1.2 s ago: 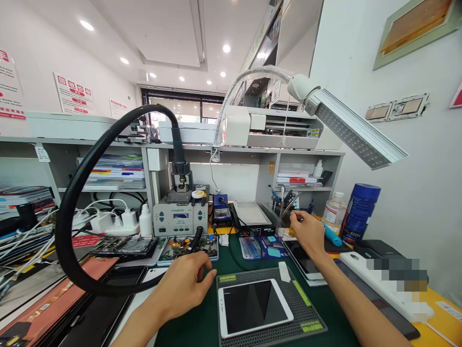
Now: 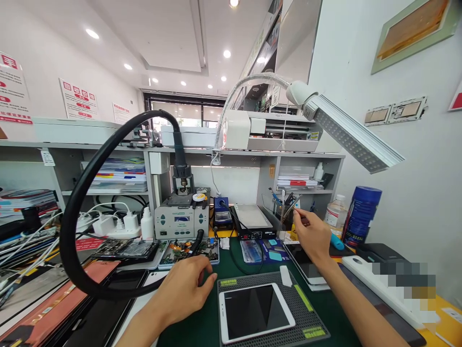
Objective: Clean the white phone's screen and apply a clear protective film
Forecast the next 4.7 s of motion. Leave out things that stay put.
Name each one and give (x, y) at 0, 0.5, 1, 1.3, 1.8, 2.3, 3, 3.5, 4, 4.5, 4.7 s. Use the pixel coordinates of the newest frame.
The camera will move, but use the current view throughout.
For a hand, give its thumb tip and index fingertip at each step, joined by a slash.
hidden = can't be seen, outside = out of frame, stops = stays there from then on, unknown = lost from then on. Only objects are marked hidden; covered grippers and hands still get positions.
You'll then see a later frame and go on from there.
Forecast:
clear protective film: (279, 216) (274, 219) (271, 218) (257, 232) (241, 246) (239, 251) (239, 252) (239, 252) (240, 256) (242, 261) (244, 263)
left hand: (214, 274)/(209, 282) (215, 266)/(210, 275) (215, 255)/(211, 261) (203, 237)/(210, 244) (202, 239)/(216, 250) (208, 247)/(217, 253) (212, 254)/(218, 257) (212, 255)/(216, 252) (217, 267)/(215, 247) (220, 275)/(218, 246) (221, 277)/(219, 247)
right hand: (295, 212)/(294, 211) (290, 214)/(287, 211) (290, 220)/(285, 217) (279, 232)/(274, 228) (269, 242)/(263, 238) (267, 245)/(261, 241) (266, 246)/(261, 241) (267, 250)/(262, 244) (263, 259)/(255, 240) (271, 273)/(258, 246) (273, 277)/(259, 243)

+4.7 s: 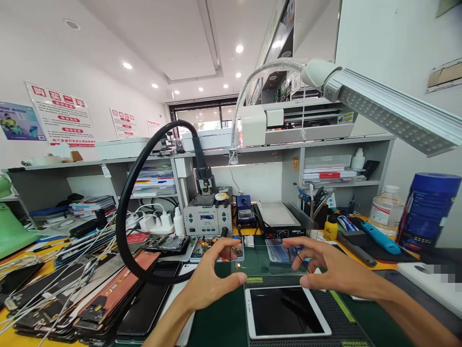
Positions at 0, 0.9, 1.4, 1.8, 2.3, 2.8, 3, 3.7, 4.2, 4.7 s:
clear protective film: (266, 262) (274, 270) (274, 270) (276, 271) (285, 299) (286, 308) stops
left hand: (244, 274)/(240, 244) (246, 296)/(246, 252) (248, 297)/(250, 251) (248, 294)/(249, 252) (250, 322)/(252, 273) (249, 337)/(250, 281) (249, 340)/(250, 285) (250, 337)/(251, 286) (249, 332)/(251, 283) (249, 332)/(251, 282)
right hand: (300, 279)/(283, 243) (308, 289)/(289, 242) (309, 290)/(291, 247) (311, 292)/(292, 250) (329, 324)/(303, 273) (334, 337)/(307, 284) (333, 337)/(306, 284) (333, 340)/(306, 288) stops

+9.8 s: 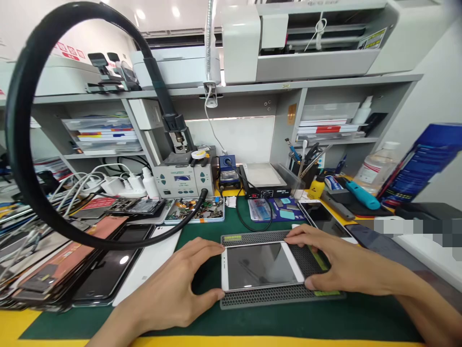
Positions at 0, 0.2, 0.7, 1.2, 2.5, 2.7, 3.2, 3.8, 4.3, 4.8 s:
left hand: (218, 290)/(228, 252) (217, 291)/(229, 252) (216, 292)/(228, 253) (218, 289)/(229, 265) (216, 289)/(233, 262) (214, 290)/(232, 264) (215, 293)/(230, 266) (220, 299)/(235, 267) (246, 306)/(258, 269) (255, 301)/(263, 264)
right hand: (309, 285)/(285, 243) (307, 283)/(285, 243) (307, 283)/(286, 242) (307, 286)/(285, 243) (314, 290)/(287, 245) (313, 290)/(287, 244) (310, 290)/(286, 242) (310, 294)/(285, 246) (313, 299)/(287, 247) (312, 295)/(287, 247)

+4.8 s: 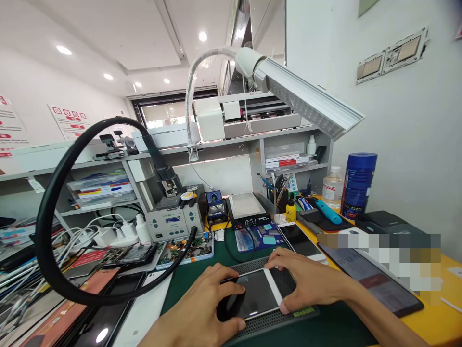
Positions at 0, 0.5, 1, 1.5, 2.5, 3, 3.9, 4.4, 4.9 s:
small white wipe: hidden (275, 259) (275, 259) (275, 261) (274, 295) (275, 303) (264, 272) (277, 304) (270, 308)
right hand: (286, 313)/(266, 271) (274, 252)/(270, 246) (280, 240)/(280, 244) (278, 258)/(277, 259) (271, 286)/(273, 289) (275, 309)/(273, 300) (264, 269)/(268, 275) (276, 306)/(280, 304) (272, 310)/(276, 310)

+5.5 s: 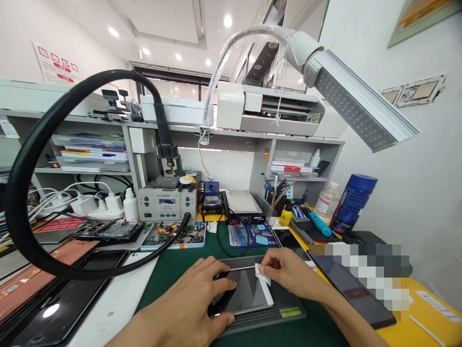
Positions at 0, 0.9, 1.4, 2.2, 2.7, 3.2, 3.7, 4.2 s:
clear protective film: (241, 290) (236, 292) (235, 292) (233, 290) (234, 289) (235, 289) (232, 289) (228, 294)
small white wipe: (262, 275) (261, 275) (261, 279) (260, 279) (260, 278) (260, 278) (238, 275) (206, 280)
left hand: (230, 324)/(240, 289) (273, 310)/(276, 307) unknown
right hand: (259, 268)/(265, 276) (256, 266)/(259, 273) (257, 266)/(259, 274) (254, 266)/(259, 274) (255, 263)/(258, 272) (254, 264)/(257, 273) (233, 268)/(236, 275) (201, 274)/(205, 280)

